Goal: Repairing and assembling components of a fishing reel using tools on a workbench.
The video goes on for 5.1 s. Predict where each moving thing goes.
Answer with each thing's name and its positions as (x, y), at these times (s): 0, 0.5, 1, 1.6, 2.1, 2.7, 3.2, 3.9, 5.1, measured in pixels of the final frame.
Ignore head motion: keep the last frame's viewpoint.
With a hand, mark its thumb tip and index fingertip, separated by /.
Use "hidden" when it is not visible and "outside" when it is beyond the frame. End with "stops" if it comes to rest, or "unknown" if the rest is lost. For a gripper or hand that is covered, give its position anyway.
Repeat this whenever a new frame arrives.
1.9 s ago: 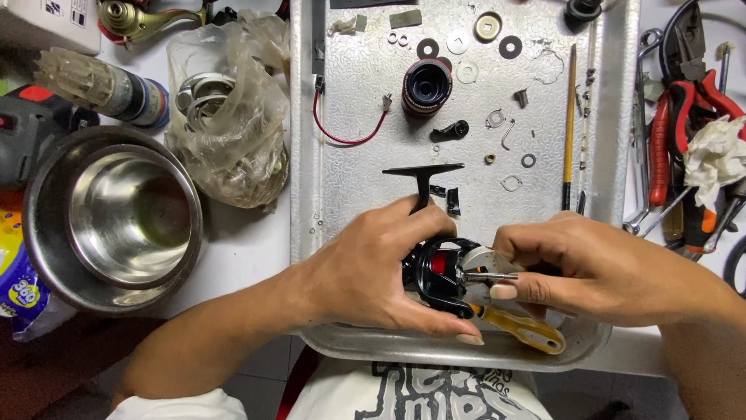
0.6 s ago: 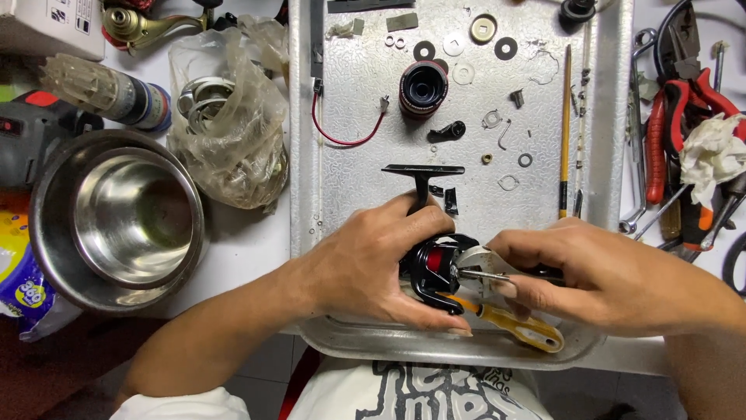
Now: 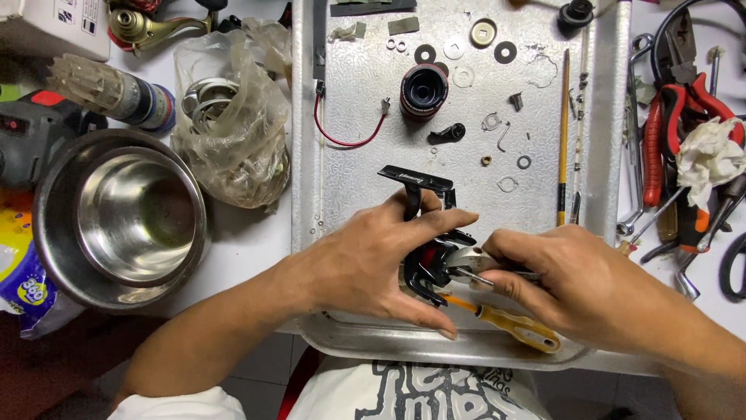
black fishing reel body: (431, 261) (427, 261) (412, 246) (401, 241) (404, 239) (381, 244) (377, 242) (377, 236) (369, 235)
silver adjustable wrench: (478, 262) (467, 267) (456, 258) (443, 253) (445, 245) (439, 249) (427, 243) (425, 232) (418, 241)
left hand: (446, 341)/(476, 217) (461, 323)/(450, 231) (435, 247)/(443, 240) (413, 211)/(431, 233) (427, 207)/(397, 245) (341, 205)/(423, 194) (338, 216)/(418, 192) (338, 205)/(416, 187) (326, 206)/(412, 196)
right hand: (486, 283)/(505, 276) (475, 289)/(495, 288) (462, 285)/(498, 286) (444, 275)/(481, 282) (447, 271)/(480, 272) (436, 273)/(463, 299) (427, 264)/(446, 287) (420, 255)/(447, 274) (414, 265)/(442, 283)

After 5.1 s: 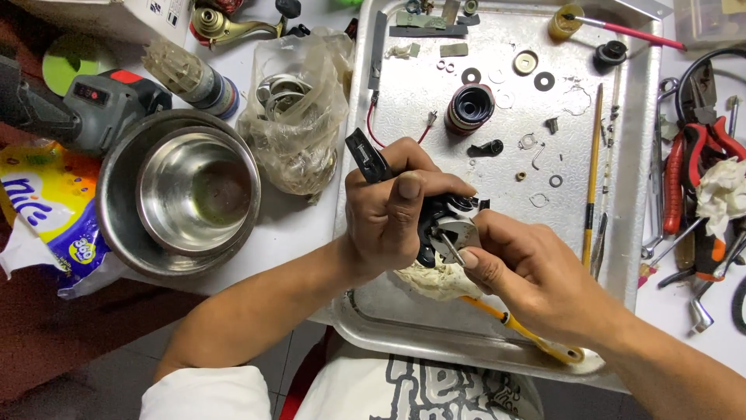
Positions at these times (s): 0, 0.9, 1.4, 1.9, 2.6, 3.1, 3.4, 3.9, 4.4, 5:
black fishing reel body: (432, 215) (407, 183) (438, 223) stops
silver adjustable wrench: (462, 234) (485, 238) (492, 242) (467, 241) stops
left hand: (407, 180)/(469, 187) (383, 130)/(441, 157) (457, 184)/(482, 195) (434, 185)/(477, 194) (436, 187)/(473, 197) (431, 187)/(475, 198) (431, 186)/(475, 197) (432, 193)/(474, 197) stops
right hand: (458, 255)/(480, 277) (484, 258)/(503, 269) (497, 263)/(516, 274) (470, 264)/(486, 282) (467, 263)/(479, 280) (472, 266)/(478, 286) (473, 266)/(478, 287) (469, 263)/(482, 280) (470, 263)/(483, 279) (471, 267)/(491, 278)

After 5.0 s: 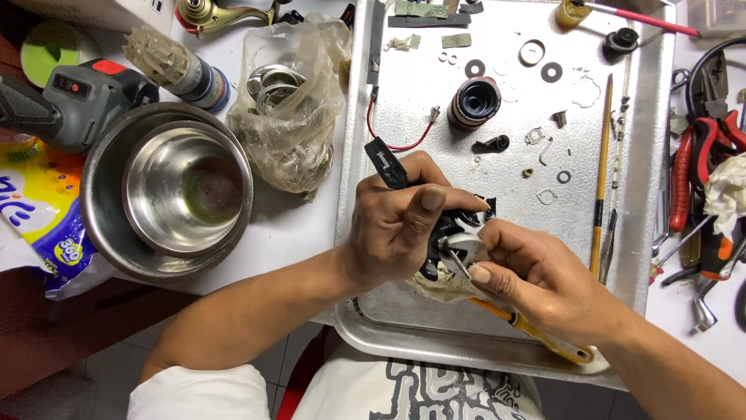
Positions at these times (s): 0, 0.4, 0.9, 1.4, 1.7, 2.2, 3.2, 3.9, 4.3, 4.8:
black fishing reel body: (441, 229) (442, 226) (440, 226) (438, 224) (436, 210) (460, 230) (453, 238) (460, 241) (464, 255) (457, 255)
silver adjustable wrench: (467, 247) (469, 245) (463, 246) (462, 243) (479, 234) (505, 236) (499, 245) (514, 252) (516, 262) (513, 260)
left hand: (434, 197)/(479, 203) (432, 195)/(477, 198) (431, 195)/(475, 198) (424, 194)/(473, 201) (465, 227)/(486, 186) (478, 237)/(505, 185) (466, 204)/(479, 187) (477, 244)/(483, 193) (483, 260)/(498, 213) (484, 252)/(505, 219)
right hand: (473, 269)/(493, 280) (471, 269)/(488, 282) (466, 267)/(475, 281) (463, 264)/(465, 281) (481, 260)/(468, 271) (509, 257)/(512, 273) (504, 272)/(500, 282) (519, 275)/(508, 285) (523, 285)/(531, 290) (522, 284)/(548, 296)

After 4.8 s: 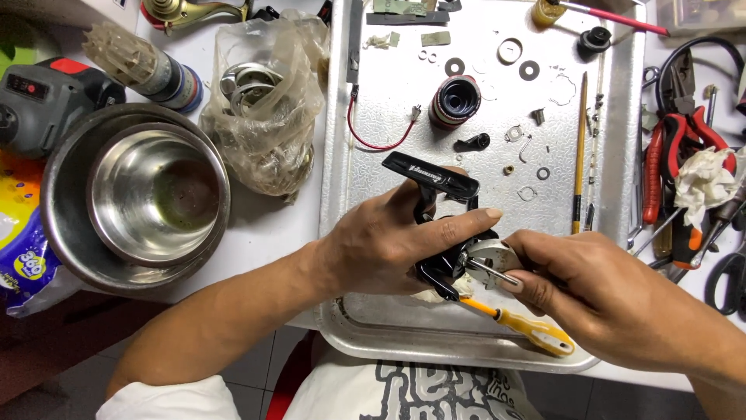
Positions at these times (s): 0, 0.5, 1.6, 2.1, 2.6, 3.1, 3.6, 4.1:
black fishing reel body: (442, 254) (441, 253) (441, 254) (437, 250) (440, 248) (438, 245) (438, 242) (435, 237)
silver adjustable wrench: (497, 258) (494, 255) (496, 257) (495, 255) (492, 256) (492, 250) (489, 247) (488, 242)
left hand: (469, 251)/(488, 217) (466, 254)/(483, 214) (464, 237)/(488, 213) (467, 244)/(484, 214) (455, 266)/(490, 224) (447, 282)/(487, 225) stops
right hand: (507, 281)/(531, 292) (499, 275)/(535, 291) (500, 280)/(532, 296) (505, 280)/(534, 298) (500, 283)/(534, 283) (501, 282)/(530, 273) (504, 272)/(529, 268) (494, 267)/(530, 270)

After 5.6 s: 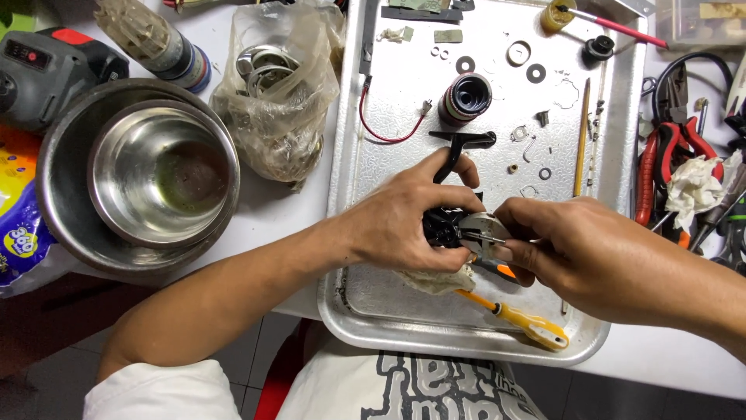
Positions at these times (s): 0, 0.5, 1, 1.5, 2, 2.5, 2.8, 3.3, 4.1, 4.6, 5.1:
black fishing reel body: (443, 224) (443, 226) (445, 231) (446, 235) (447, 236) (448, 228) (449, 223) (444, 217) (423, 174) (446, 200) (460, 216)
silver adjustable wrench: (488, 231) (484, 234) (487, 241) (487, 244) (488, 242) (490, 228) (487, 225) (487, 232) (511, 221) (502, 215) (497, 209)
left hand: (467, 258)/(480, 221) (462, 260)/(475, 228) (461, 262)/(478, 230) (460, 259)/(476, 224) (465, 257)/(478, 223) (460, 215)/(480, 193) (466, 194)/(483, 181) (472, 205)/(486, 183) (476, 191)/(449, 136) (493, 243)/(484, 174) (486, 239)/(480, 196)
right hand: (500, 249)/(513, 263) (491, 253)/(517, 262) (490, 258)/(519, 273) (485, 263)/(516, 282) (483, 262)/(523, 282) (484, 252)/(497, 273) (486, 247)/(492, 270) (486, 255)/(478, 273) (502, 246)/(506, 257) (493, 230)/(499, 192) (536, 233)/(544, 197)

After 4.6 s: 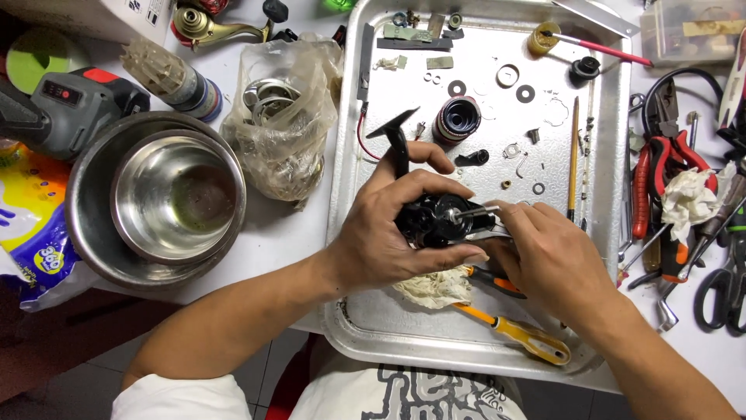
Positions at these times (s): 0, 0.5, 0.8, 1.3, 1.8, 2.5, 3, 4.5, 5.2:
black fishing reel body: (431, 217) (449, 232) (449, 239) stops
left hand: (476, 257)/(465, 192) (474, 254)/(467, 212) (458, 261)/(468, 219) (470, 269)/(475, 230) (474, 274)/(475, 229) (471, 272)/(473, 227) (475, 269)/(474, 222) (468, 269)/(471, 229) (464, 264)/(470, 226)
right hand: (488, 245)/(493, 208) (523, 247)/(527, 213) (475, 255)/(480, 233) (470, 268)/(487, 245) (470, 271)/(488, 242) (466, 276)/(483, 246) (471, 277)/(490, 232) (468, 295)/(481, 253) (481, 264)/(487, 238)

